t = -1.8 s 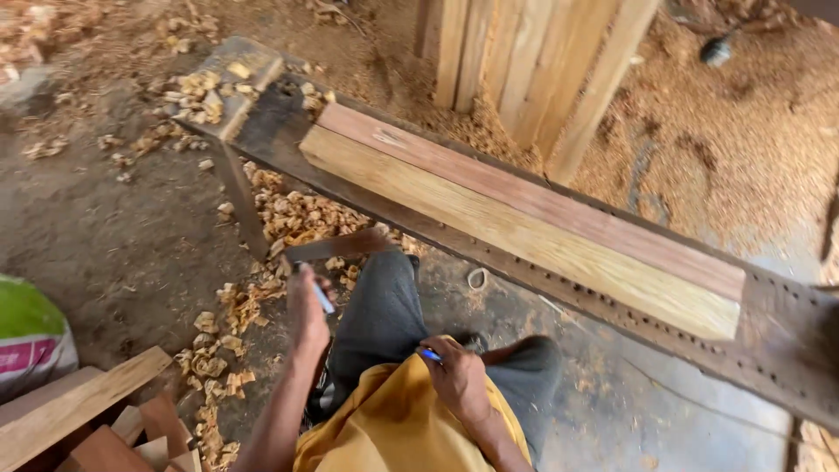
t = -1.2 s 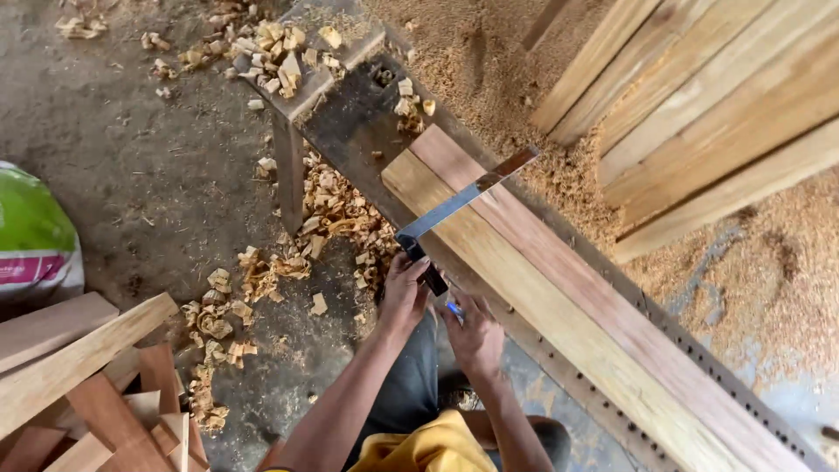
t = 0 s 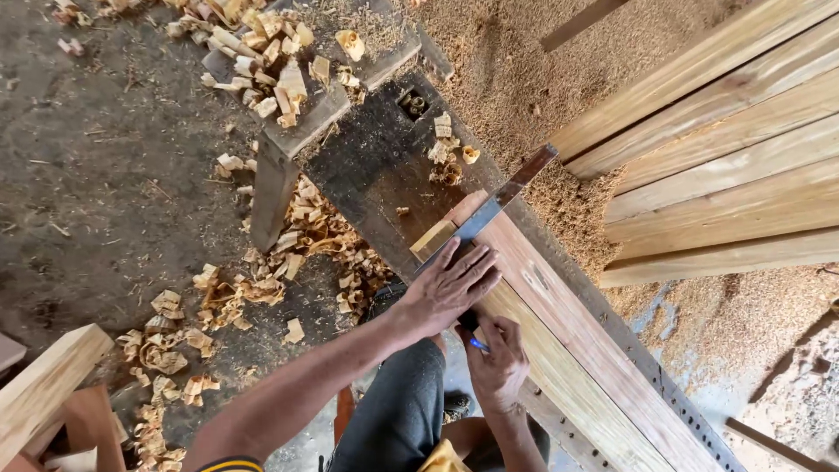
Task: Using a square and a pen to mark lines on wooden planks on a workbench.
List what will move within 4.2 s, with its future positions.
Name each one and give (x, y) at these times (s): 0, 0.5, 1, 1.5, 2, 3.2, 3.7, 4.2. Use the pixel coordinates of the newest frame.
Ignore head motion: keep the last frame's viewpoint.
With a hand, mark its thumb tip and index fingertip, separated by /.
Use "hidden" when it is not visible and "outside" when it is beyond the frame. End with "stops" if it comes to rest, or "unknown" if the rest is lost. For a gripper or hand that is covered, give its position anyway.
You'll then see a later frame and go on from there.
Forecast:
metal try square with black handle: (480, 218) (481, 214) (483, 212) (483, 209) (482, 211) (476, 202) (479, 208) (478, 247)
blue ballpoint pen: (477, 345) (481, 341) (483, 345) (478, 342) (491, 334) (476, 198) (429, 252) (562, 419)
left hand: (462, 294)/(499, 271) (465, 301)/(500, 267) (466, 300)/(501, 266) (455, 299)/(500, 266) (456, 315)/(501, 268) (462, 282)/(503, 260) (450, 292)/(479, 279) (472, 326)/(515, 311)
right hand: (473, 336)/(483, 316) (473, 330)/(484, 307) (474, 330)/(485, 313) (466, 323)/(484, 303) (473, 328)/(488, 311) (458, 204)/(466, 205) (433, 243)/(433, 239) (536, 419)/(580, 418)

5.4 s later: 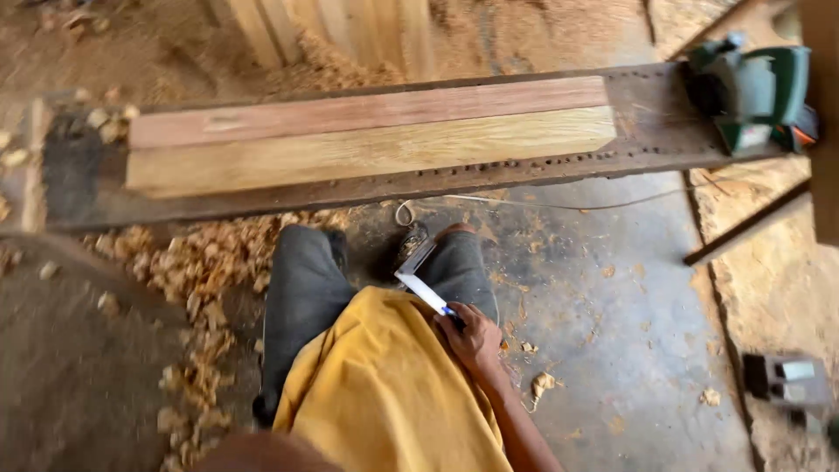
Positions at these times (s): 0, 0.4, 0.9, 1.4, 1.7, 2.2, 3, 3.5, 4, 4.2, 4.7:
metal try square with black handle: (419, 288) (426, 295) (422, 295) (417, 291) (419, 290) (418, 287) (338, 222) (314, 207) stops
blue ballpoint pen: hidden (455, 315) (451, 313) (448, 310) (449, 308) (449, 306) (356, 234) (348, 277) (358, 251) stops
pale yellow wooden plank: (378, 151) (376, 163) (385, 189) (396, 204) (396, 201) (402, 185) (406, 170) (418, 193) stops
left hand: (383, 316)/(409, 314) (330, 156)/(316, 145) (345, 162)/(310, 131) (358, 209)/(319, 184) (357, 210)/(317, 177) (364, 203)/(330, 163) (299, 195)/(298, 173) (287, 170)/(283, 156) stops
right hand: (441, 319)/(451, 306) (447, 322)/(454, 310) (442, 313)/(451, 302) (438, 313)/(448, 304) (439, 312)/(449, 301) (437, 311)/(447, 299) (343, 246)/(337, 249) (340, 283)/(347, 280) (343, 256)/(348, 250) (342, 257)/(347, 251) (338, 246)/(345, 246)

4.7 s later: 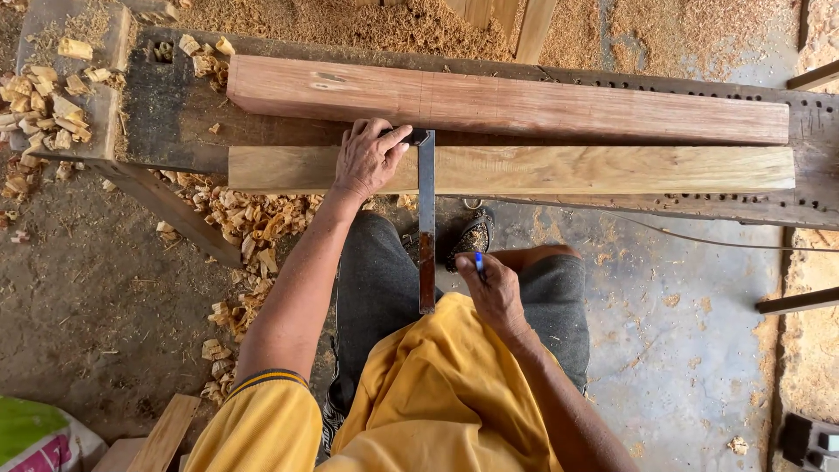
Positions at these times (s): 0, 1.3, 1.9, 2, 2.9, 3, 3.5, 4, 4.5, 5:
metal try square with black handle: (426, 198) (429, 198) (274, 253) (305, 263) (307, 240) (310, 239) (304, 246) (303, 240) stops
blue ballpoint pen: (480, 265) (467, 223) (421, 230) (391, 237) (372, 159) (372, 158) (370, 160) stops
left hand: (406, 146)/(409, 129) (409, 148)/(413, 132) (331, 185)/(355, 199) (361, 203)/(379, 209) (335, 184)/(321, 175) (336, 185)/(324, 176) (317, 189)/(310, 179) stops
right hand: (460, 262)/(460, 257) (459, 227)/(454, 216) (404, 241)/(412, 220) (380, 252)/(386, 226) (366, 182)/(373, 177) (367, 184)/(373, 176) (361, 187)/(354, 176) (359, 186)/(351, 172) stops

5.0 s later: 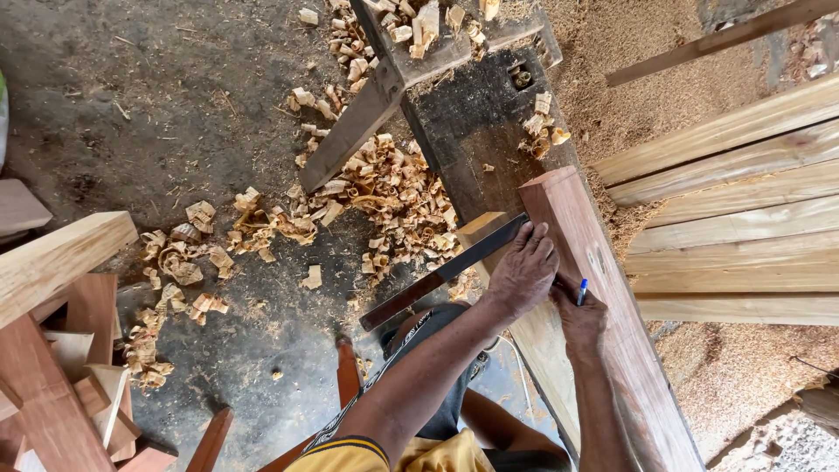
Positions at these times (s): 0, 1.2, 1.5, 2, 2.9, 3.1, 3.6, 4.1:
metal try square with black handle: (471, 256) (468, 258) (468, 254) (467, 258) (484, 239) (528, 241) (622, 433) (608, 440)
blue ballpoint pen: (582, 291) (534, 217) (508, 212) (541, 200) (579, 452) outside outside outside
left hand: (546, 268)/(549, 248) (549, 268)/(556, 253) (547, 265)/(558, 247) (551, 270)/(570, 243) (582, 294)/(567, 241) (595, 292)/(580, 246) (700, 334)/(680, 349) (673, 399)/(675, 366)
right hand: (551, 289)/(558, 272) (536, 210)/(530, 209) (502, 207)/(517, 206) (533, 194)/(538, 195) (583, 438)/(576, 427) (551, 455)/(546, 456) outside/(561, 447) (558, 469)/(561, 446)

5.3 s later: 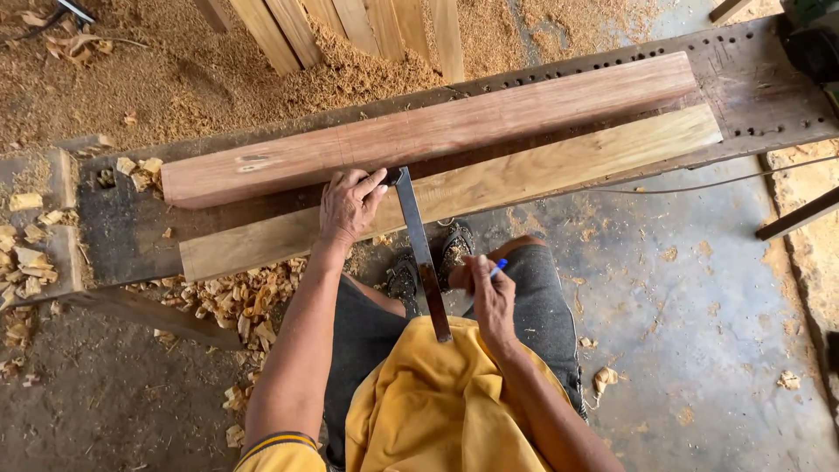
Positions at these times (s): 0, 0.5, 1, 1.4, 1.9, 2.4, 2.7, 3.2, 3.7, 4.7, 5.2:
metal try square with black handle: (416, 226) (415, 225) (416, 225) (415, 225) (416, 224) (416, 223) (417, 225) (436, 217) stops
blue ballpoint pen: (494, 271) (501, 278) (462, 221) (447, 200) (438, 188) (462, 250) (482, 288) (526, 291) (521, 289) (522, 281) (460, 173)
left hand: (384, 189)/(384, 172) (384, 189)/(385, 171) (386, 190)/(388, 172) (386, 189)/(388, 173) (386, 188)/(386, 173) (386, 187)/(387, 170) (387, 187)/(388, 171) (405, 178)/(404, 162) stops
right hand: (481, 258)/(460, 263) (470, 262)/(471, 260) (445, 217)/(446, 211) (431, 198)/(433, 192) (426, 187)/(426, 178) (451, 257)/(444, 250) (474, 284)/(469, 289) (526, 284)/(517, 285) (519, 283)/(514, 284) (518, 277)/(516, 272) (448, 168)/(444, 162)

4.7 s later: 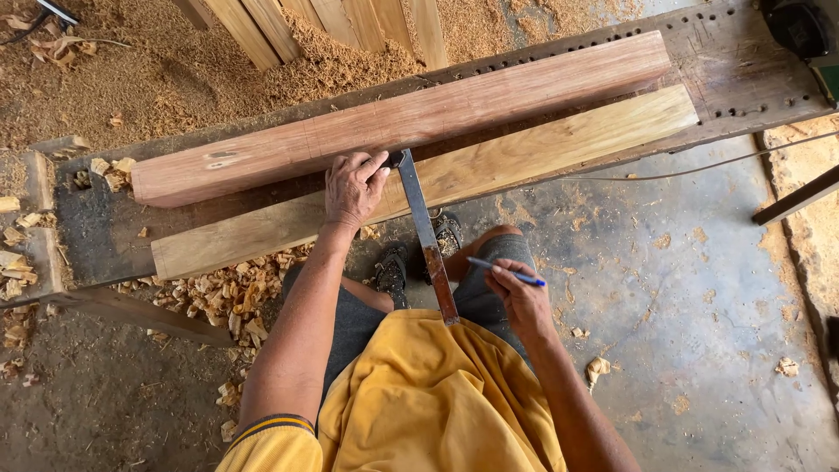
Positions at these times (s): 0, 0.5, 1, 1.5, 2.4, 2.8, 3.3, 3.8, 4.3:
metal try square with black handle: (419, 210) (420, 212) (420, 211) (453, 200) (460, 198) (459, 198) (460, 200) (457, 200) (399, 218)
blue ballpoint pen: (506, 271) (434, 165) (474, 238) (527, 278) (526, 273) (526, 273) (510, 179) (503, 206) (597, 280)
left hand: (387, 170)/(385, 155) (387, 170)/(383, 155) (387, 170)/(386, 154) (421, 160)/(418, 143) (428, 158)/(426, 139) (428, 158)/(427, 139) (429, 160)/(429, 141) (426, 160)/(424, 142) (378, 184)/(368, 165)
right hand: (501, 268)/(500, 263) (422, 161)/(418, 154) (459, 250)/(459, 243) (527, 275)/(526, 270) (524, 270)/(523, 265) (523, 269)/(521, 264) (491, 176)/(493, 167) (487, 209)/(485, 205) (580, 295)/(572, 294)

